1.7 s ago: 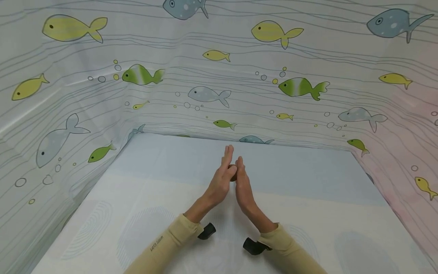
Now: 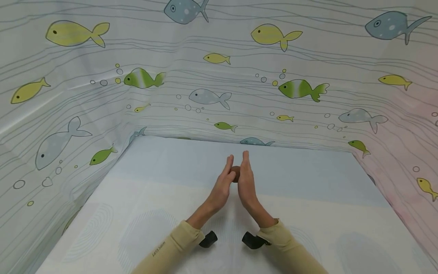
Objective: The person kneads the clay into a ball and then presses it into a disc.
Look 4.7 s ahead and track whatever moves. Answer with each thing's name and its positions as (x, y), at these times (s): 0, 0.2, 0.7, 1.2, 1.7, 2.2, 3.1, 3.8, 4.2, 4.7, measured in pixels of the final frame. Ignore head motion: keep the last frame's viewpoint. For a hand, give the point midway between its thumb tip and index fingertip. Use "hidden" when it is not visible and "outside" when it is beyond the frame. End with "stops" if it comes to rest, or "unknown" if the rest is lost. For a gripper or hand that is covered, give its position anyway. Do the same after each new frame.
brown clay ball: (235, 174) (237, 174) (236, 174) (230, 174) (225, 175) (228, 176) (235, 176) (235, 176) (231, 176) (229, 177)
left hand: (229, 164) (230, 164) (231, 161) (225, 149) (220, 151) (223, 158) (228, 166) (230, 161) (226, 154) (224, 154)
right hand: (239, 156) (239, 157) (235, 162) (231, 166) (229, 172) (234, 169) (231, 169) (233, 174) (234, 167) (232, 170)

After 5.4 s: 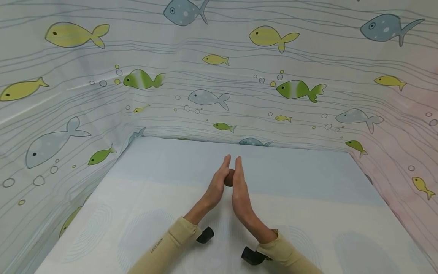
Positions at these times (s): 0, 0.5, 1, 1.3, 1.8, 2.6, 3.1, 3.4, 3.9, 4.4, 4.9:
brown clay ball: (229, 178) (235, 176) (239, 176) (238, 176) (232, 177) (228, 177) (229, 176) (232, 176) (231, 176) (226, 177) (226, 177)
left hand: (224, 161) (229, 168) (232, 170) (232, 168) (226, 160) (222, 146) (223, 156) (227, 159) (225, 158) (220, 154) (224, 156)
right hand: (234, 165) (243, 154) (246, 155) (240, 159) (233, 166) (224, 178) (233, 165) (235, 160) (232, 163) (222, 173) (219, 177)

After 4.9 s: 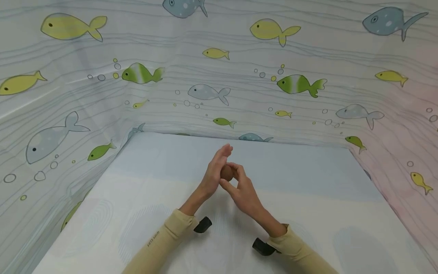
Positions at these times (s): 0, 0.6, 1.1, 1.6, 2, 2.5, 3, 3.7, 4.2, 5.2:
brown clay ball: (227, 173) (229, 175) (237, 192) (246, 201) (246, 202) (245, 202) hidden hidden hidden hidden
left hand: (224, 152) (225, 158) (216, 166) (211, 171) (211, 172) (211, 173) (207, 173) (205, 172) (203, 172) (201, 171)
right hand: (219, 173) (222, 174) (230, 192) (238, 202) (238, 202) (236, 197) (225, 191) (222, 194) (222, 190) (221, 186)

